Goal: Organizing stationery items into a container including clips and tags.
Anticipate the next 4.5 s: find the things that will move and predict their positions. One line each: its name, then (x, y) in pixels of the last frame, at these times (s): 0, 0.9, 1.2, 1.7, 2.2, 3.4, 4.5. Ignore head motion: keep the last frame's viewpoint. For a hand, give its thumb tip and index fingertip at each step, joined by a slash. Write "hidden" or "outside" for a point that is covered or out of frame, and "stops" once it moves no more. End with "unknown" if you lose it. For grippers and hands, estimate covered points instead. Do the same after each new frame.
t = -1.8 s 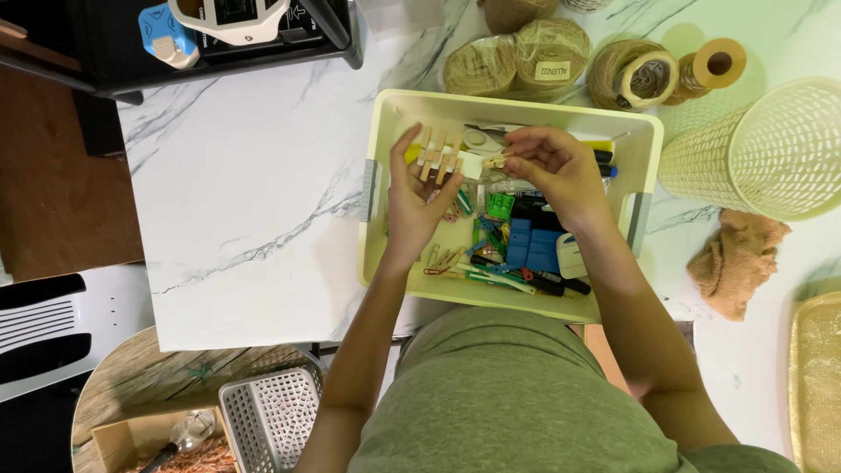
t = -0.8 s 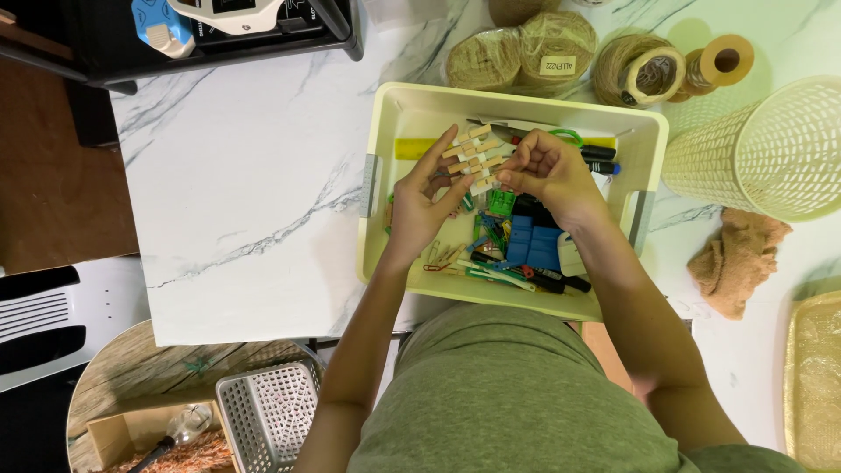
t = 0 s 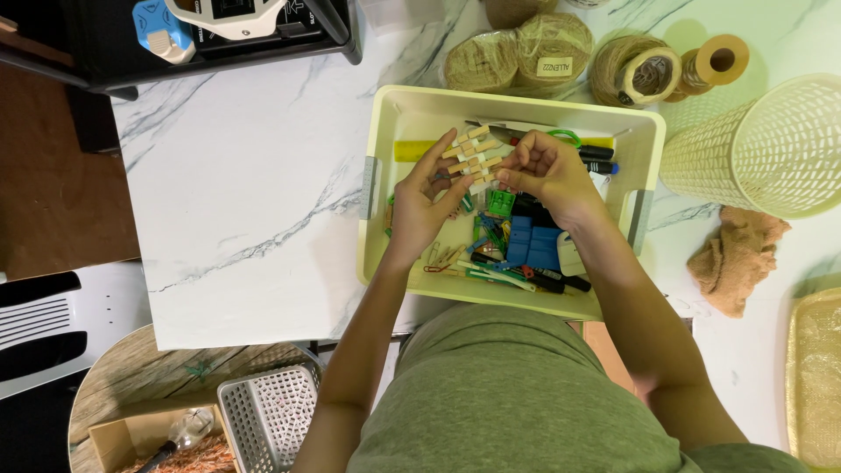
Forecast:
white card strip with wooden clothespins: (474, 159) (423, 138) (416, 144) (420, 146) (457, 158) (468, 168) (461, 167)
small wooden clothespin: (486, 179) (440, 131) (425, 133) (428, 134) (469, 150) (478, 175) (474, 164)
left hand: (471, 182)/(451, 130) (428, 151)/(404, 132) (424, 152)/(412, 129) (431, 153)/(424, 141) (466, 168)/(453, 142) (476, 178)/(470, 156) (469, 173)/(463, 156)
right hand: (503, 176)/(524, 164) (456, 257)/(455, 248) (461, 259)/(447, 257) (446, 272)/(434, 262) (499, 157)/(497, 145) (486, 183)/(484, 169) (483, 174)/(485, 144)

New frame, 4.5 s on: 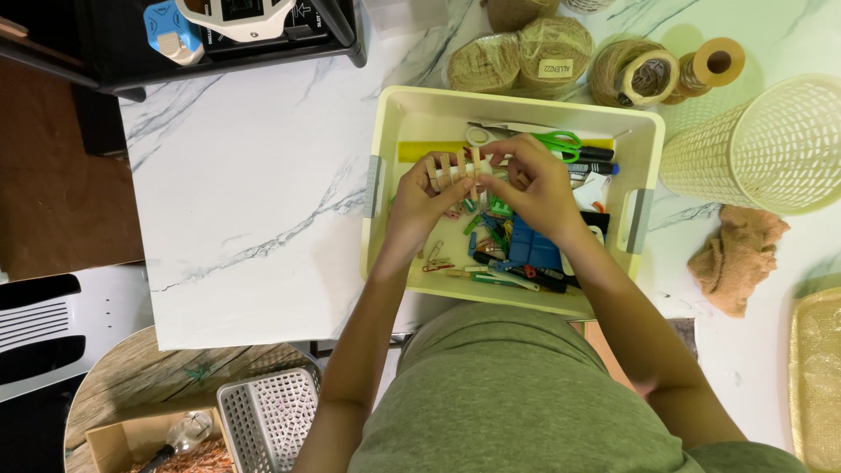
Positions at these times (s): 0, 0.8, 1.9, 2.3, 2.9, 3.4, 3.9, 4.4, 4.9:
white card strip with wooden clothespins: (461, 173) (471, 180) (463, 173) (444, 164) (443, 167) (439, 168) (439, 166) (431, 161) (439, 165)
small wooden clothespin: (474, 171) (489, 179) (480, 168) (455, 155) (453, 158) (446, 158) (447, 158) (440, 152) (449, 157)
small wooden clothespin: hidden hidden hidden (504, 158) (475, 181) (469, 187) (467, 186) (470, 172) (470, 175)
left hand: (469, 180)/(463, 163) (481, 193)/(476, 164) (475, 184)/(467, 162) (455, 171)/(443, 153) (458, 174)/(440, 155) (459, 176)/(436, 154) (457, 177)/(431, 152) (441, 164)/(430, 151) (450, 170)/(435, 156)
right hand: (483, 181)/(485, 152) (502, 165)/(495, 168) (520, 147)/(491, 147) (506, 167)/(494, 142) (490, 183)/(490, 179) (485, 184)/(482, 187) (483, 188)/(470, 193) (483, 185)/(479, 193) (480, 186)/(478, 194)

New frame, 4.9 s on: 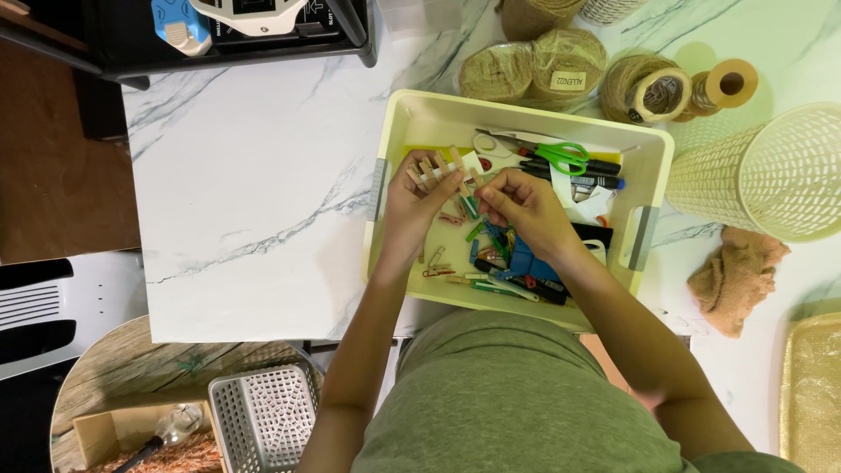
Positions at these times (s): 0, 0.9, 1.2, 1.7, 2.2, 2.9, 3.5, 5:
white card strip with wooden clothespins: (447, 168) (451, 172) (454, 172) (482, 184) (479, 182) (453, 170) (469, 180) (459, 199)
small wooden clothespin: (457, 162) (462, 163) (464, 162) (494, 173) (487, 170) (463, 169) (476, 169) (466, 192)
small wooden clothespin: (477, 180) (477, 176) (480, 174) (507, 187) (503, 185) (469, 184) (480, 159) (473, 184)
left hand: (458, 174)/(443, 160) (461, 178)/(446, 164) (449, 169)/(448, 155) (462, 172)/(477, 162) (467, 188)/(466, 156) (446, 175)/(446, 152) (461, 190)/(463, 172) (461, 188)/(457, 179)
right hand: (486, 191)/(484, 200) (489, 189)/(483, 197) (491, 184)/(481, 193) (511, 169)/(513, 162) (516, 168)/(511, 158) (489, 189)/(486, 163) (487, 191)/(483, 176) (487, 199)/(490, 202)

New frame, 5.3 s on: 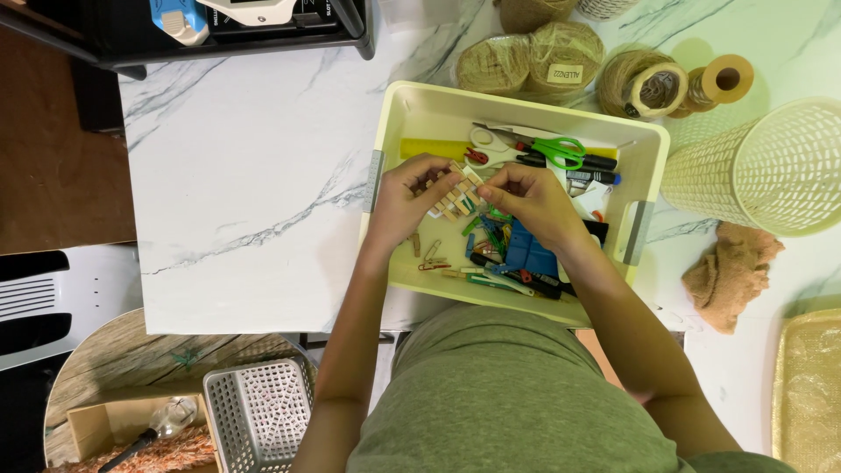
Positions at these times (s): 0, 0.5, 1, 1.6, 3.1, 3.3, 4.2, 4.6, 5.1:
white card strip with wooden clothespins: (456, 192) (451, 184) (454, 184) (453, 184) (460, 190) (461, 191) (456, 181) (433, 142) (453, 161)
small wooden clothespin: (463, 185) (462, 177) (463, 177) (463, 178) (468, 184) (469, 184) (464, 174) (439, 131) (458, 152)
small wooden clothespin: (470, 177) (471, 168) (474, 169) (473, 170) (474, 175) (475, 175) (471, 164) (441, 123) (462, 145)
left hand: (456, 181)/(453, 172) (446, 168)/(445, 162) (451, 170)/(449, 163) (451, 171)/(451, 164) (453, 169)/(452, 169) (454, 169)/(451, 169) (450, 167)/(448, 163) (424, 124)/(423, 109) (474, 187)/(476, 174)
right hand: (484, 193)/(485, 195) (478, 194)/(480, 206) (476, 192)/(474, 201) (477, 192)/(476, 201) (484, 185)/(474, 180) (485, 185)/(475, 180) (485, 183)/(477, 167) (486, 176)/(487, 156) (544, 194)/(541, 185)

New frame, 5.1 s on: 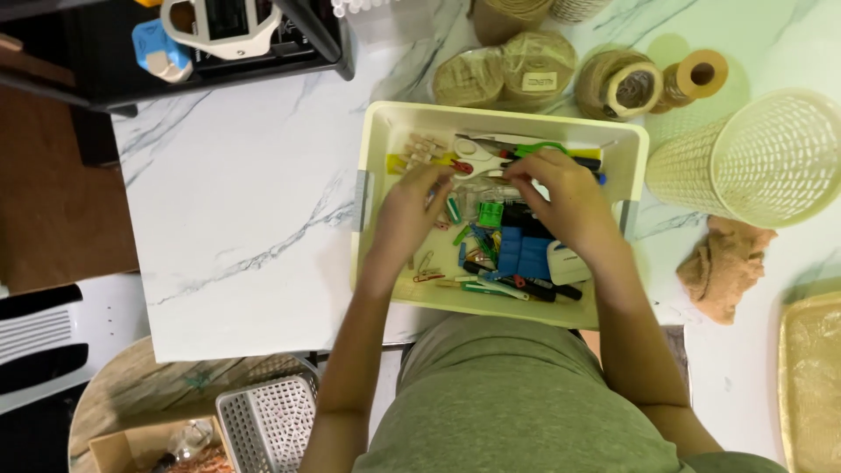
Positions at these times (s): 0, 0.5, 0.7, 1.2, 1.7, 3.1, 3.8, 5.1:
plain white card strip: (537, 174) (540, 179) (502, 221) (437, 215) (426, 208) (432, 215) (435, 228) (439, 232)
small wooden clothespin: hidden hidden hidden (436, 273) hidden (443, 225) (450, 204) (447, 207)
left hand: (448, 185)/(449, 171) (482, 209)/(487, 195) (510, 229)/(511, 194) (430, 219)/(431, 211) (422, 213)/(422, 207) (440, 231)/(439, 217) (432, 215)/(429, 184) (438, 218)/(438, 183)
right hand: (516, 184)/(511, 175) (548, 201)/(548, 195) (519, 223)/(517, 216) (477, 254)/(473, 245) (438, 292)/(430, 282) (463, 220)/(473, 243) (465, 209)/(473, 226) (464, 212)/(474, 230)

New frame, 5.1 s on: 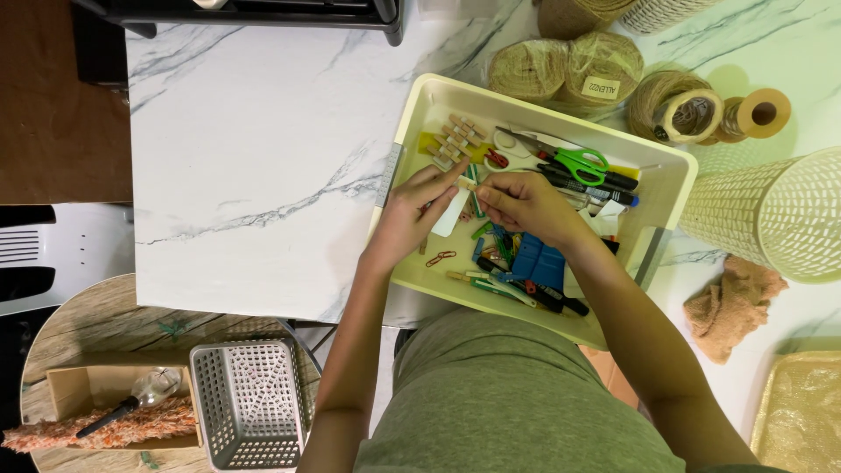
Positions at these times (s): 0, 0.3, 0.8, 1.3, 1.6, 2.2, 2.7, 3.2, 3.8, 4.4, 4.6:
plain white card strip: (452, 208) (452, 208) (451, 208) (453, 210) (454, 205) (452, 163) (436, 141) (451, 138) (453, 143) (451, 141) (446, 132)
small wooden clothespin: (467, 184) (466, 183) (467, 183) (464, 182) (453, 182) (423, 160) (408, 158) (428, 162) (430, 164) hidden hidden
small wooden clothespin: (423, 244) (423, 244) (423, 244) (423, 244) (423, 244) (435, 219) (445, 198) (465, 184) (468, 189) (464, 180) (466, 171)
left hand: (456, 193)/(466, 158) (455, 193)/(465, 158) (455, 193)/(465, 158) (456, 193)/(464, 168) (455, 188)/(455, 175) (431, 169)/(426, 154) (418, 159)/(398, 151) (460, 181)/(444, 152) (461, 180)/(442, 157) (448, 177)/(440, 159) (429, 158)/(437, 141)
right hand: (481, 193)/(485, 214) (481, 192)/(484, 214) (480, 192)/(486, 214) (481, 188)/(485, 211) (486, 175)/(475, 203) (445, 249)/(436, 238) (452, 207)/(448, 192) (471, 195)/(482, 188) (463, 203)/(457, 208) (475, 189)/(468, 212) (471, 185)/(468, 203)

